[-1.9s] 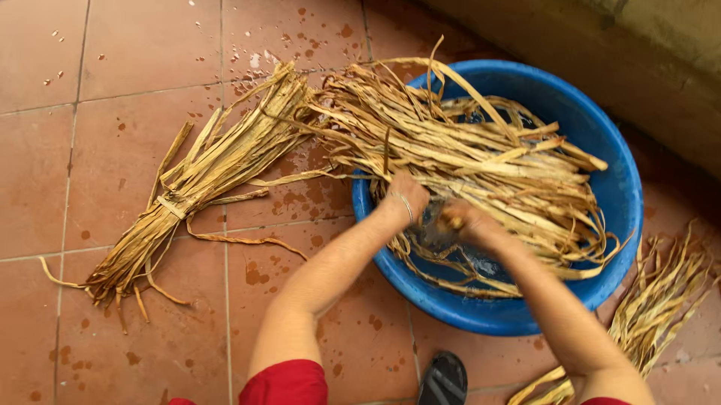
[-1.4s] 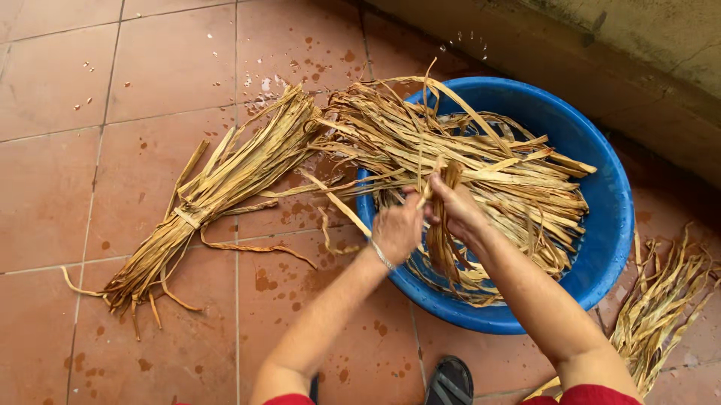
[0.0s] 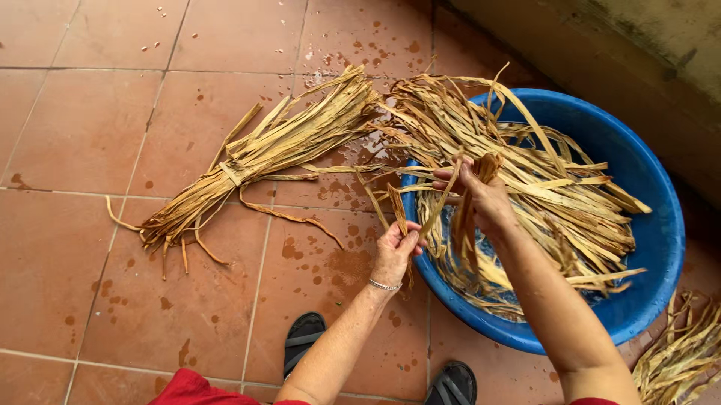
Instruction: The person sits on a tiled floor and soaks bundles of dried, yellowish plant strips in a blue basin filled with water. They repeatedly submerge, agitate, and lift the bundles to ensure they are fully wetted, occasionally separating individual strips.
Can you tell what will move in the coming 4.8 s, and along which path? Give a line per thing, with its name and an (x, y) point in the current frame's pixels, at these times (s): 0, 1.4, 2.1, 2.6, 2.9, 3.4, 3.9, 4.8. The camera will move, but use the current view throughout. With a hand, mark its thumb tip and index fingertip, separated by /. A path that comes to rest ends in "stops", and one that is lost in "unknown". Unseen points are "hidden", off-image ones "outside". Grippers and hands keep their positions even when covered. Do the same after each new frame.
long bunch of wet yellow-brown plant strips: (464, 225) (511, 186) (495, 194) (464, 278) (476, 277) (479, 251) (495, 253) (500, 240)
left hand: (415, 233)/(419, 230) (474, 240)/(475, 235) (431, 172)/(461, 157) (428, 265)/(432, 241) (459, 189)/(461, 183) (457, 178)/(458, 178) (473, 206)/(466, 211) (685, 373)/(685, 366)
right hand: (462, 164)/(452, 161) (594, 98)/(570, 109) (621, 180)/(601, 186) (486, 243)/(493, 249) (485, 246)/(487, 253) (499, 189)/(484, 194) (505, 192)/(508, 190) (507, 222)/(528, 195)

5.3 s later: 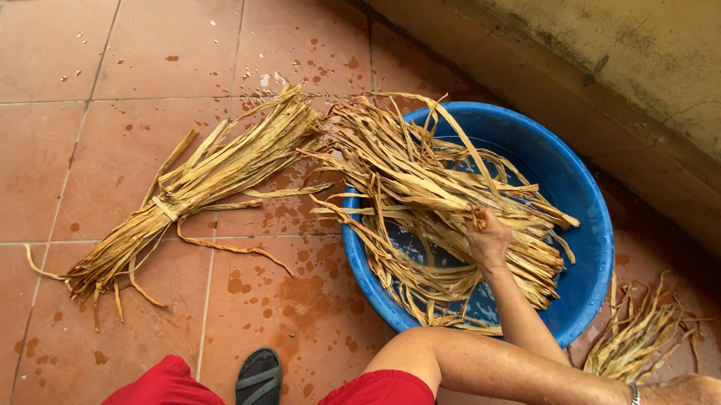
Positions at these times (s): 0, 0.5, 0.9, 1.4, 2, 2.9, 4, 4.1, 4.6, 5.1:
long bunch of wet yellow-brown plant strips: (445, 225) (408, 223) (434, 235) (433, 249) (429, 262) (421, 266) (425, 274) (442, 268) (428, 270) (434, 274)
small handful of pale yellow plant strips: hidden hidden hidden (430, 207) (408, 231) hidden (400, 247) (399, 253) (395, 228) (396, 218)
left hand: (599, 367)/(598, 353) (598, 368)/(596, 346) (544, 279)/(542, 253) (409, 218)/(406, 224) (399, 244)/(400, 242) (399, 258)/(396, 251) (397, 260)/(393, 266) (391, 265)/(391, 269) (397, 245)/(397, 242) (404, 234)/(403, 234)
right hand: (467, 220)/(472, 210) (436, 245)/(428, 230) (455, 233)/(455, 213) (431, 221)/(442, 205) (428, 199)/(426, 202) (438, 248)/(436, 243) (437, 212)/(440, 217) (461, 215)/(463, 225) (421, 218)/(423, 219) (420, 223)/(425, 222)

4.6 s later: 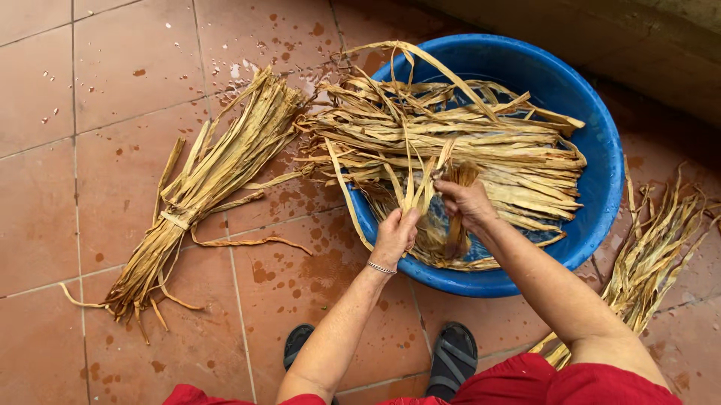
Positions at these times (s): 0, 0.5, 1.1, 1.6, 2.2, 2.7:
small handful of pale yellow plant strips: (413, 197) (411, 186) (409, 190) (405, 184) (405, 186) (417, 192)
left hand: (419, 214)/(418, 210) (423, 201)/(422, 201) (417, 205)/(424, 197) (418, 197)/(421, 194) (419, 200)/(422, 194) (428, 210)/(432, 206)
right hand: (437, 180)/(439, 181) (437, 186)/(441, 184) (435, 192)/(435, 190) (447, 187)/(451, 183) (452, 205)/(459, 196) (447, 175)/(442, 175)

